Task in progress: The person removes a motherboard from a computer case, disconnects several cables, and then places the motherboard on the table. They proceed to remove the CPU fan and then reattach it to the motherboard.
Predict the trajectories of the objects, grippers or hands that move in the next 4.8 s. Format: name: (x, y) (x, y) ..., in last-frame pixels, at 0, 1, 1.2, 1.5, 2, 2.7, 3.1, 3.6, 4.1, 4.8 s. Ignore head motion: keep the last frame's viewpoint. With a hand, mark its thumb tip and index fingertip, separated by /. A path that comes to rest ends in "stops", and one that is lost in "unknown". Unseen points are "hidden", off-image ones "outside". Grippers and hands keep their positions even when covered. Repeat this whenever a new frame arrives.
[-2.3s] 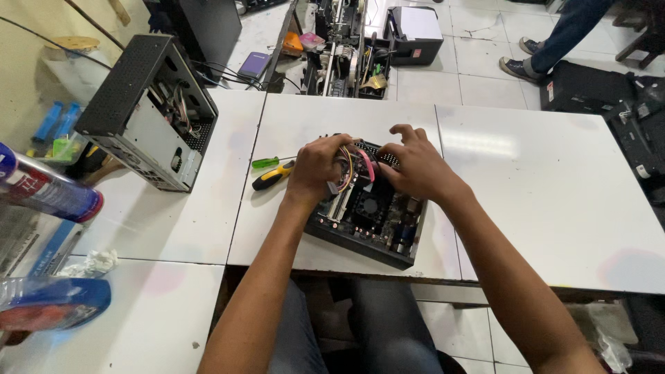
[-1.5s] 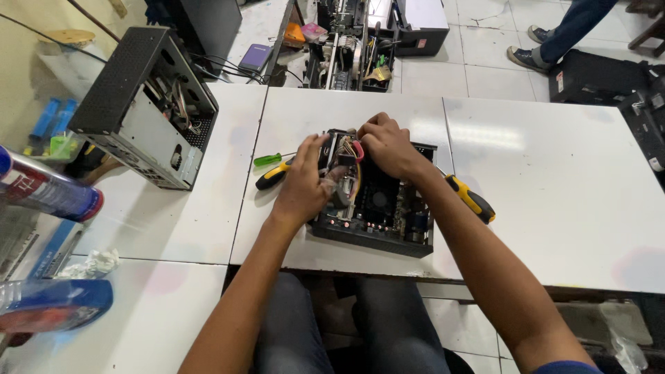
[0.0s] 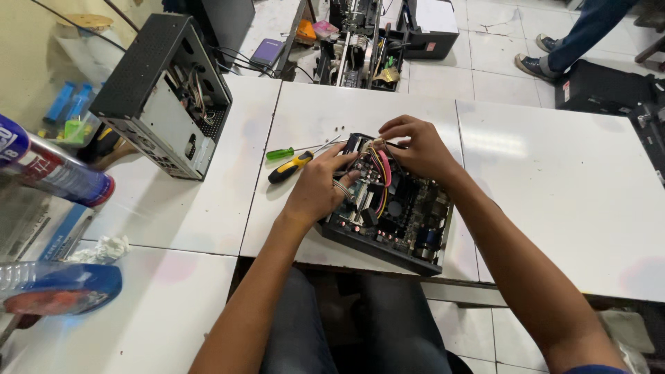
small motherboard with fan and cables: (393, 208) (394, 216) (394, 214) (400, 214) (403, 222) (406, 213) (407, 206) (404, 190) (407, 184) (401, 179)
open black mini computer case: (390, 208) (393, 216) (393, 214) (399, 216) (404, 226) (407, 216) (408, 214) (414, 217) (419, 216) (412, 211)
left hand: (359, 172)/(357, 154) (362, 176)/(365, 159) (355, 170)/(354, 149) (358, 171)/(361, 154) (362, 172)/(370, 164) (371, 202)/(351, 197) (375, 191)/(362, 192) (378, 161)/(368, 168) (389, 176)/(374, 170) (392, 165)/(368, 179)
right hand: (377, 148)/(374, 141) (374, 161)/(379, 153) (371, 158)/(374, 159) (382, 155)/(380, 155) (398, 165)/(391, 162) (394, 145)/(397, 139) (417, 126)/(409, 135) (429, 128)/(424, 144) (444, 124)/(431, 144) (442, 117)/(434, 143)

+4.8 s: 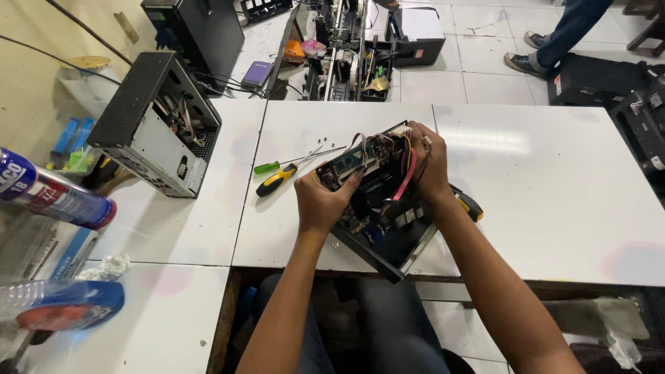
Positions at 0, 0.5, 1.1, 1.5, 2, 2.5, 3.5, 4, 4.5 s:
small motherboard with fan and cables: (374, 184) (372, 187) (371, 194) (370, 194) (369, 194) (370, 195) stops
left hand: (361, 172)/(341, 186) (368, 168)/(337, 180) (359, 172)/(327, 180) (359, 169)/(325, 181) (360, 171)/(327, 181) (357, 163)/(327, 182) (353, 156)/(321, 184) (353, 155)/(325, 183) (356, 156)/(327, 183)
right hand: (409, 123)/(405, 148) (414, 126)/(406, 151) (424, 143)/(418, 136) (424, 145)/(419, 135) (423, 146)/(419, 136) (422, 146)/(417, 135) (366, 126)/(362, 119) (393, 154)/(398, 150) (389, 158)/(394, 162)

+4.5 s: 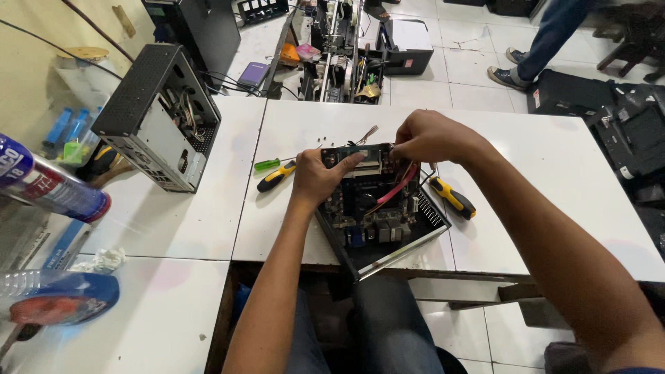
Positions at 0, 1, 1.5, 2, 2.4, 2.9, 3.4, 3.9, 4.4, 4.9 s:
left hand: (361, 152)/(332, 178) (361, 151)/(330, 180) (361, 156)/(331, 179) (375, 168)/(336, 176) (375, 171)/(337, 175) (376, 167)/(339, 174) (375, 166)/(340, 172) (371, 167)/(348, 164) (369, 173)/(338, 176) (366, 159)/(340, 172)
right hand: (393, 155)/(397, 160) (398, 160)/(397, 162) (394, 164)/(402, 160) (397, 168)/(411, 165) (407, 165)/(418, 170) (394, 160)/(414, 159) (386, 148)/(396, 155) (382, 124)/(378, 114) (362, 116)/(359, 116) (427, 143)/(428, 113)

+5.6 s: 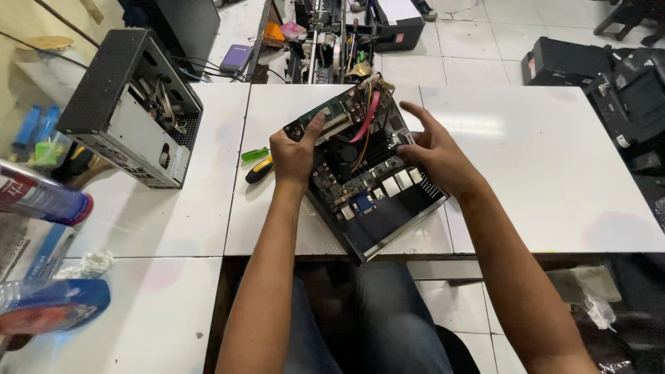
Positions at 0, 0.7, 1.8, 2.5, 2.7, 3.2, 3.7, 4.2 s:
small motherboard with fan and cables: (354, 149) (411, 98) (431, 102) (412, 107) (409, 110) (403, 115) stops
left hand: (322, 115)/(313, 144) (312, 118)/(339, 129) (366, 180)/(365, 145) (371, 156)/(351, 121) (372, 158)/(351, 117) (375, 170)/(347, 111) stops
right hand: (401, 152)/(402, 106) (434, 117)/(430, 112) (450, 117)/(452, 113) (431, 122)/(432, 116) (437, 123)/(435, 118) (449, 117)/(431, 117) stops

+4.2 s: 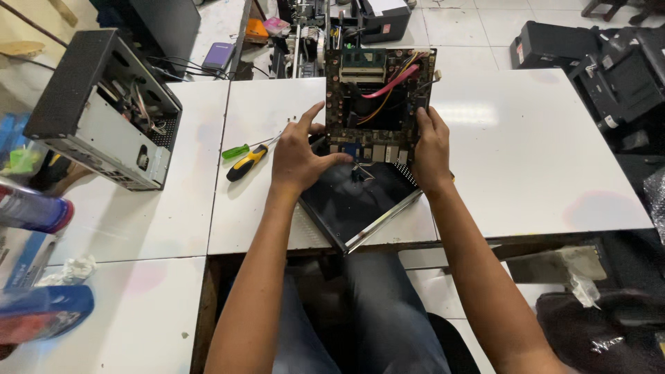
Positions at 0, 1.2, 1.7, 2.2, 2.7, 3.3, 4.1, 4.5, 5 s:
small motherboard with fan and cables: (378, 106) (377, 108) (377, 109) (377, 110) (375, 109) (350, 116) (324, 120) (292, 121) (316, 164)
open black mini computer case: (357, 189) (357, 189) (357, 189) (357, 189) (357, 189) (357, 189) (360, 186) (358, 177) (474, 89)
left hand: (353, 161)/(321, 103) (347, 146)/(328, 113) (348, 144)/(330, 115) (348, 142)/(330, 118) (340, 133)/(333, 124) (354, 142)/(341, 80) (324, 150)/(296, 94) (285, 144)/(251, 98) (312, 185)/(304, 138)
right hand: (421, 107)/(409, 104) (418, 110)/(410, 103) (420, 107)/(408, 105) (418, 108)/(407, 106) (415, 116)/(418, 103) (399, 110)/(396, 85) (383, 140)/(386, 131) (401, 155)/(398, 143) (525, 99)/(525, 95)

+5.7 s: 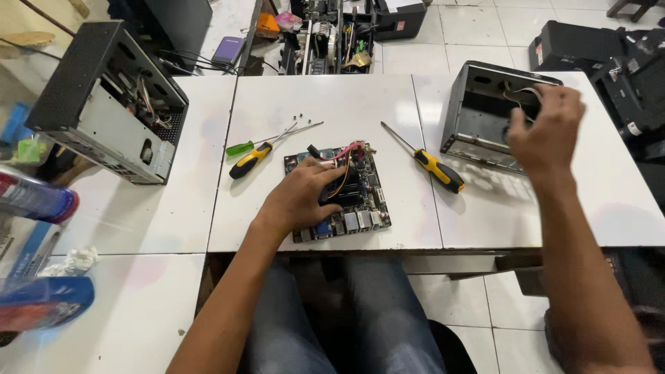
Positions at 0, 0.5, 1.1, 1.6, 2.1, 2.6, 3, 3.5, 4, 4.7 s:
small motherboard with fan and cables: (338, 194) (339, 198) (333, 196) (336, 196) (336, 197) (337, 196) (337, 196) (323, 196) (314, 187) (317, 179)
left hand: (338, 212)/(345, 169) (341, 198)/(339, 176) (304, 138)/(298, 96) (347, 176)/(340, 161) (338, 174)/(337, 149) (333, 149)/(339, 168) (349, 176)/(343, 160) (327, 179)/(327, 168) (345, 190)/(334, 168) (350, 206)/(342, 180)
right hand: (516, 108)/(538, 89) (360, 168)/(349, 140) (359, 153)/(356, 146) (360, 150)/(359, 146) (358, 157)/(356, 146) (371, 147)/(378, 168) (362, 163)/(363, 157) (356, 167)/(356, 161) (358, 167)/(358, 165) (357, 189)/(365, 189)

